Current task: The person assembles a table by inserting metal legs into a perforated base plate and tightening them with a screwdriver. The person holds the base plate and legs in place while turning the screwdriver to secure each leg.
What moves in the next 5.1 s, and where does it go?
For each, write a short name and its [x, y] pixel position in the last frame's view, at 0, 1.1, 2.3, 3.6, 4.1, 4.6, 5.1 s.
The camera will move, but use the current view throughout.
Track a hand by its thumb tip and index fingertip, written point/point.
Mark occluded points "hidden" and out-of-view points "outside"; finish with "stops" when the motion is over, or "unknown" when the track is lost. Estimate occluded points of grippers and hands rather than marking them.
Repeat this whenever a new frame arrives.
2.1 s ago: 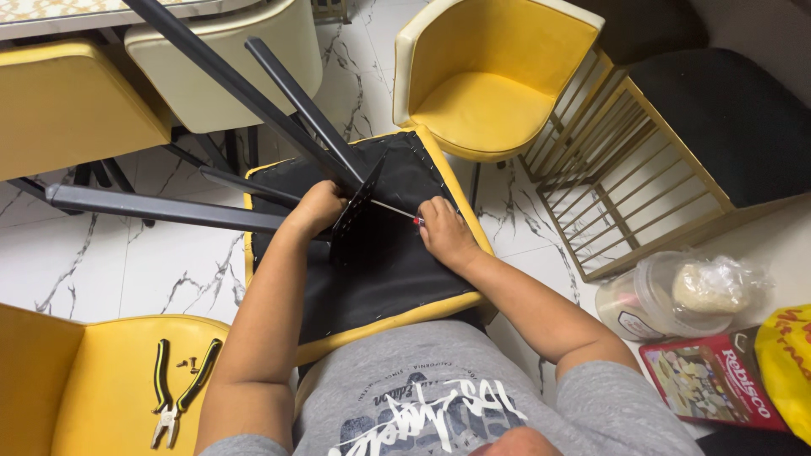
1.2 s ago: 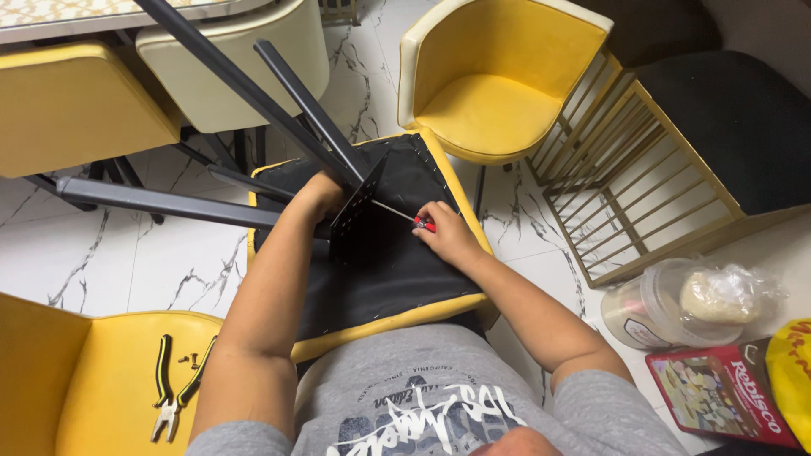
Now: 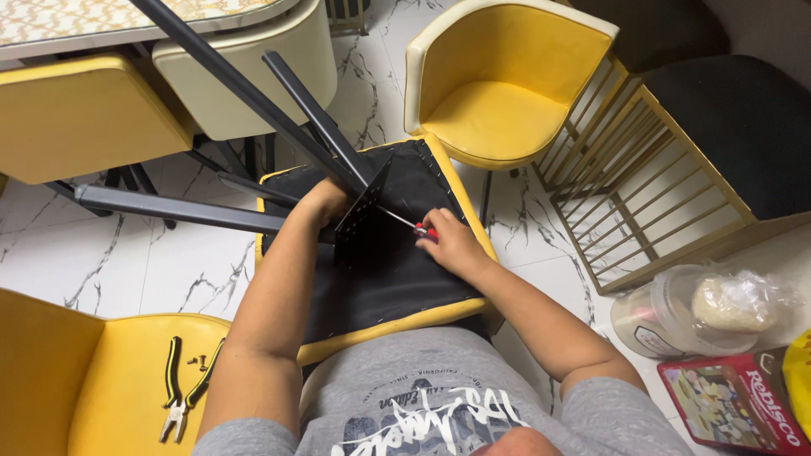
black perforated plate with metal legs: [361, 203] [361, 205] [359, 205] [360, 207] [360, 208] [361, 217] [364, 224]
red-handled screwdriver: [416, 227] [416, 238] [408, 230] [414, 225] [415, 225] [427, 232] [434, 225]
left hand: [358, 198]/[363, 193] [359, 192]/[364, 189] [361, 193]/[364, 187] [370, 184]/[363, 190] [370, 186]/[363, 193] [372, 186]/[371, 193] [361, 177]/[368, 179]
right hand: [419, 243]/[427, 228] [414, 231]/[416, 239] [403, 235]/[404, 241] [413, 229]/[410, 226] [414, 229]/[412, 229] [425, 236]/[424, 227] [435, 236]/[436, 219]

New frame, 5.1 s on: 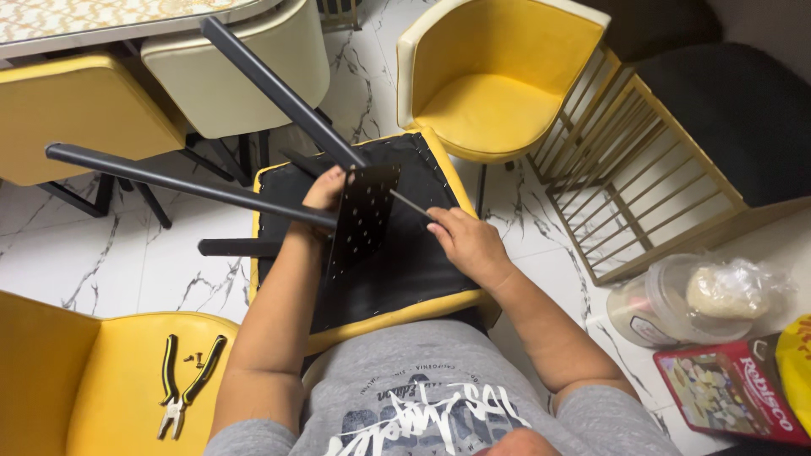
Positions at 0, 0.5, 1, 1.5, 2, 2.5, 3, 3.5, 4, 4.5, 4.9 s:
red-handled screwdriver: [430, 217] [430, 210] [427, 200] [437, 206] [437, 209] [440, 205] [438, 210] [434, 212] [435, 214] [437, 208] [437, 203]
left hand: [353, 170]/[361, 171] [354, 182]/[359, 189] [353, 179]/[360, 187] [356, 180]/[359, 193] [355, 184]/[360, 197] [358, 193]/[364, 193] [369, 194]/[371, 189] [366, 191]/[365, 185] stops
right hand: [430, 227]/[431, 211] [437, 216]/[428, 213] [445, 216]/[430, 196] [450, 221]/[445, 204] [448, 215]/[439, 204] [447, 219]/[449, 202] [451, 223]/[443, 202] [445, 224]/[449, 207] [449, 211]/[450, 213] [447, 218]/[455, 211] [443, 222]/[450, 204]

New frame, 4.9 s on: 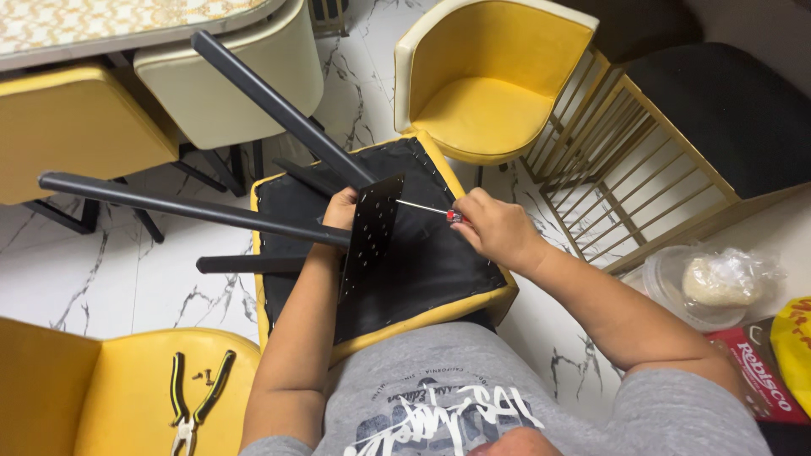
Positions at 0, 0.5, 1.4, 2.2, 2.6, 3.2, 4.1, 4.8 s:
red-handled screwdriver: [447, 214] [444, 220] [444, 213] [450, 218] [453, 242] [446, 239] stops
right hand: [453, 232]/[460, 214] [450, 233]/[452, 222] [446, 227]/[458, 214] [455, 225]/[466, 222] [455, 248]/[463, 245] [449, 246]/[454, 246] [453, 233]/[458, 245] [446, 238]/[449, 239]

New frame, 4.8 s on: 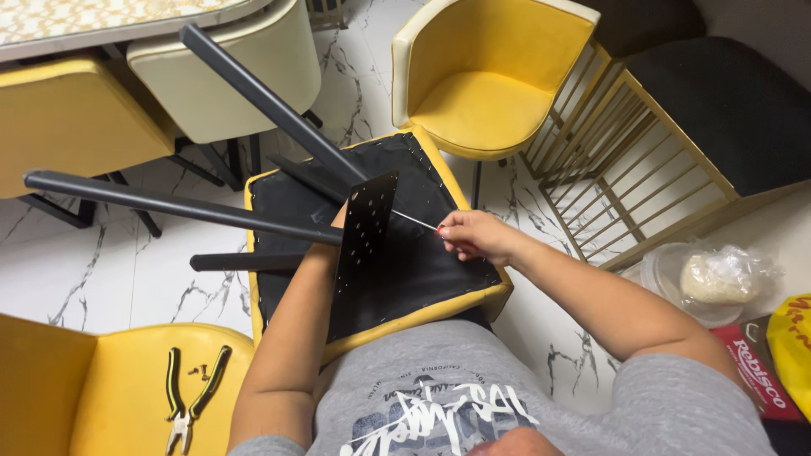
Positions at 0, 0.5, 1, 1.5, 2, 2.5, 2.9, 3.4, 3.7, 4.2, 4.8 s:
left hand: [363, 192]/[370, 187] [362, 194]/[375, 195] [360, 193]/[375, 200] [358, 190]/[375, 200] [359, 195]/[374, 203] [359, 191]/[377, 198] [363, 193]/[379, 200] [363, 194]/[377, 200] [359, 192]/[372, 193] [362, 199]/[375, 202] [361, 220]/[367, 212]
right hand: [439, 231]/[442, 233] [444, 228]/[462, 216] [455, 235]/[452, 223] [439, 238]/[442, 239] [443, 231]/[447, 235] [446, 239]/[456, 228] [444, 242]/[455, 230] [436, 235]/[444, 231] [433, 233]/[442, 226] [441, 233]/[444, 225] [441, 251]/[438, 232]

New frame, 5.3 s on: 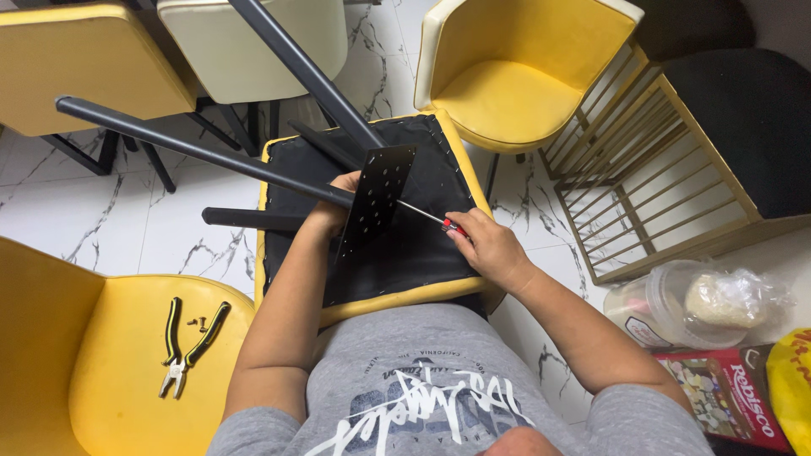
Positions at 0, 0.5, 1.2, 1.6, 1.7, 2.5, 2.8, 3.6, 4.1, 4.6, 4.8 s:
red-handled screwdriver: [444, 223] [443, 225] [442, 218] [442, 230] [441, 234] [444, 224] [448, 224] [444, 221] [460, 230] [441, 239] [440, 239]
left hand: [381, 193]/[387, 184] [383, 195]/[388, 187] [383, 196]/[386, 189] [385, 197]/[390, 188] [385, 197]/[389, 187] [385, 199]/[390, 188] [388, 200]/[394, 189] [385, 197]/[391, 188] [377, 189]/[386, 191] [372, 195]/[379, 196] [371, 198]/[377, 204]
right hand: [450, 235]/[450, 216] [453, 230]/[443, 227] [447, 233]/[443, 208] [450, 238]/[450, 239] [449, 238]/[448, 242] [442, 233]/[454, 229] [443, 235]/[462, 227] [437, 230]/[451, 220] [455, 241]/[466, 230] [438, 248]/[447, 239] [438, 247]/[445, 239]

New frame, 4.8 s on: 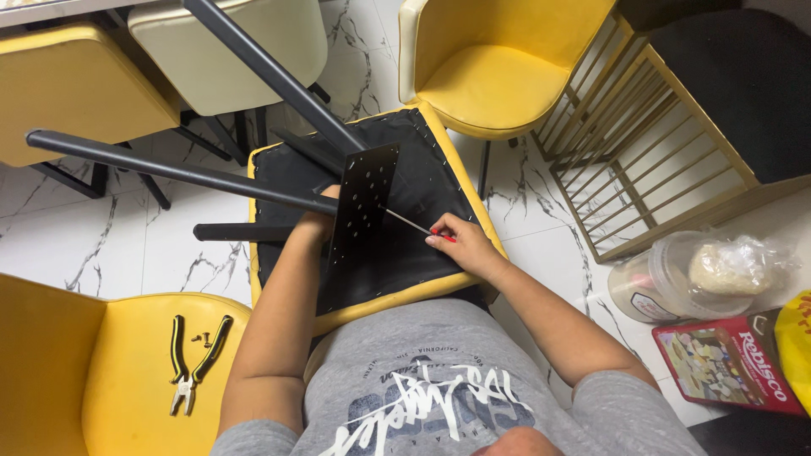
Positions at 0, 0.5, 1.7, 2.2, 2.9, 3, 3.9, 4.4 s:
red-handled screwdriver: [430, 233] [434, 233] [433, 218] stops
right hand: [428, 242]/[435, 233] [434, 239]/[437, 237] [433, 223]/[439, 219] [432, 235]/[436, 219] [439, 233]/[433, 225] [433, 233]/[435, 221] [429, 222]/[438, 225] [430, 226]/[436, 212]

